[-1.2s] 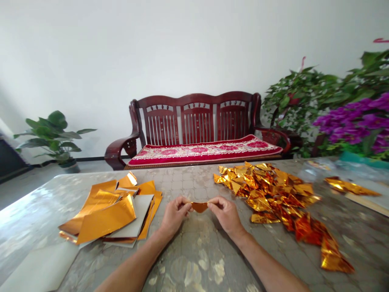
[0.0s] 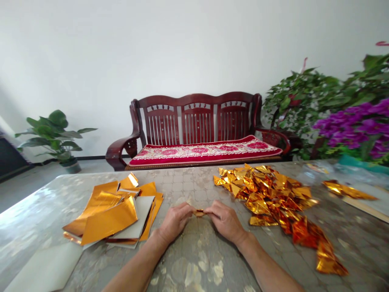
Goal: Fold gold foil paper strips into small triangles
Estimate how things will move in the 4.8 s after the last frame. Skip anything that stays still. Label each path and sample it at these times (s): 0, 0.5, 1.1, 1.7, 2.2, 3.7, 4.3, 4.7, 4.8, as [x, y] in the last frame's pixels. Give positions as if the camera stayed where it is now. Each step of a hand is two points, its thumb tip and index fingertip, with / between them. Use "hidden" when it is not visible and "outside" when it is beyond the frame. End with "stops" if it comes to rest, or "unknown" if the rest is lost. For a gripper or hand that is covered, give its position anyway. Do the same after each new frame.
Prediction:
left hand: [190, 214]/[197, 215] [193, 215]/[198, 219] [195, 216]/[201, 217] [195, 212]/[200, 215] [192, 213]/[200, 209] [191, 213]/[201, 208] [192, 214]/[201, 209] [191, 210]/[199, 205] [190, 210]/[198, 205]
right hand: [211, 212]/[203, 213] [208, 214]/[203, 218] [207, 213]/[201, 216] [203, 214]/[198, 218] [205, 211]/[199, 213] [208, 211]/[200, 210] [208, 212]/[199, 211] [209, 209]/[200, 206] [209, 209]/[200, 205]

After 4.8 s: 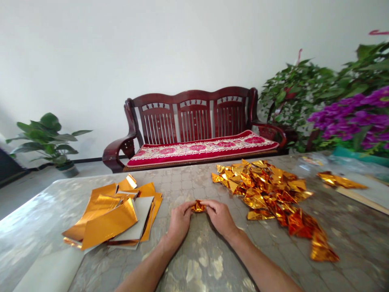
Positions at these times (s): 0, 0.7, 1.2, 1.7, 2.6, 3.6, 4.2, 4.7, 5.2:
left hand: [189, 209]/[197, 203] [190, 207]/[197, 204] [186, 205]/[191, 197] [193, 207]/[197, 204] [193, 212]/[197, 212] [192, 210]/[196, 211] [194, 211]/[198, 216] [193, 212]/[195, 219] [191, 208]/[194, 206]

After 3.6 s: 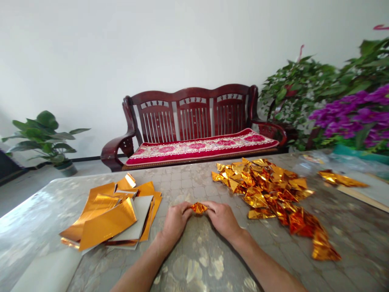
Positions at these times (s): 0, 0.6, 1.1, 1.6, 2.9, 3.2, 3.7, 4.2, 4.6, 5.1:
folded gold foil triangle: [199, 208] [199, 209] [199, 211] [197, 206] [201, 201] [209, 192] [252, 178] [257, 179] hidden hidden
left hand: [192, 209]/[196, 210] [194, 210]/[198, 215] [193, 211]/[195, 218] [191, 207]/[194, 205] [188, 208]/[191, 196] [185, 205]/[188, 196] [188, 206]/[193, 207] [188, 207]/[193, 208] [170, 192]/[172, 186] [128, 206]/[129, 202]
right hand: [208, 209]/[197, 203] [206, 210]/[197, 204] [206, 212]/[195, 205] [208, 209]/[201, 209] [214, 202]/[207, 205] [222, 195]/[216, 196] [263, 179]/[257, 177] [273, 183]/[264, 176] [221, 200]/[211, 202] [213, 211]/[205, 215]

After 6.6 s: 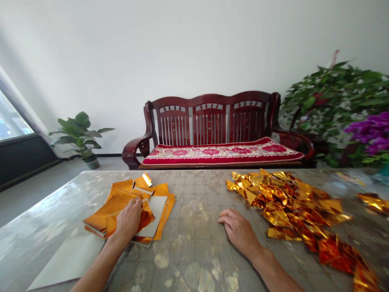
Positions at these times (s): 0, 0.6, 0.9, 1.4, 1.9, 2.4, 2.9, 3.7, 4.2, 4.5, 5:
gold foil sheet with white back: [131, 217] [132, 219] [132, 219] [140, 221] [186, 220] [200, 221] [208, 226] [214, 206] stops
left hand: [141, 206]/[141, 207] [148, 211]/[144, 210] [147, 210]/[146, 213] [153, 211]/[153, 215] [195, 223]/[195, 226] [212, 239]/[212, 221] [220, 245]/[223, 230] [203, 229]/[208, 211] [205, 219]/[207, 223] [204, 217]/[202, 223] [204, 217]/[199, 223]
right hand: [227, 222]/[218, 224] [227, 221]/[218, 224] [227, 222]/[218, 224] [227, 222]/[218, 224] [227, 221]/[218, 224] [224, 216]/[218, 214] [227, 215]/[226, 218] [225, 216]/[221, 219] [223, 218]/[222, 223] stops

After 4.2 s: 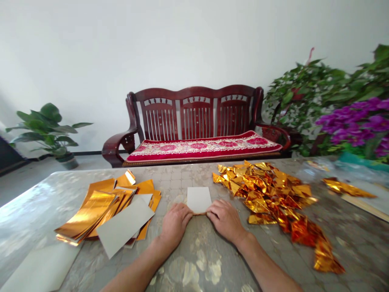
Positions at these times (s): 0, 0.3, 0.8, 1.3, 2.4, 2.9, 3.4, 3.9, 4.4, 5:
gold foil sheet with white back: [199, 201] [198, 202] [198, 202] [198, 202] [198, 202] [197, 201] [197, 201] [192, 204] stops
left hand: [191, 213]/[193, 217] [190, 211]/[188, 217] [190, 211]/[185, 217] [190, 212]/[185, 218] [190, 211]/[192, 206] [197, 223]/[202, 218] [194, 224]/[199, 218] [191, 229]/[196, 227] [199, 232]/[203, 231] [196, 219]/[200, 209]
right hand: [208, 211]/[208, 215] [210, 209]/[209, 213] [210, 210]/[210, 213] [210, 210]/[209, 211] [211, 210]/[208, 205] [211, 208]/[208, 201] [208, 209]/[209, 199] [216, 203]/[214, 200] [209, 209]/[208, 204] [204, 213]/[197, 204]

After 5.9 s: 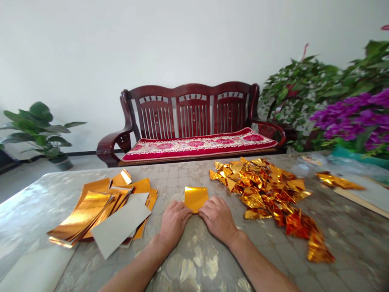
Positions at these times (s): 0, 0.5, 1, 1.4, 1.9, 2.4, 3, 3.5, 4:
left hand: [192, 212]/[194, 215] [189, 208]/[186, 215] [188, 207]/[183, 215] [187, 209]/[183, 214] [187, 210]/[183, 215] [191, 213]/[196, 213] [188, 223]/[194, 218] [187, 228]/[196, 224] [192, 216]/[200, 205]
right hand: [200, 211]/[201, 215] [203, 205]/[203, 209] [204, 206]/[204, 209] [205, 206]/[204, 210] [205, 206]/[205, 209] [205, 207]/[204, 204] [208, 205]/[208, 193] [208, 202]/[209, 203] [207, 202]/[206, 200]

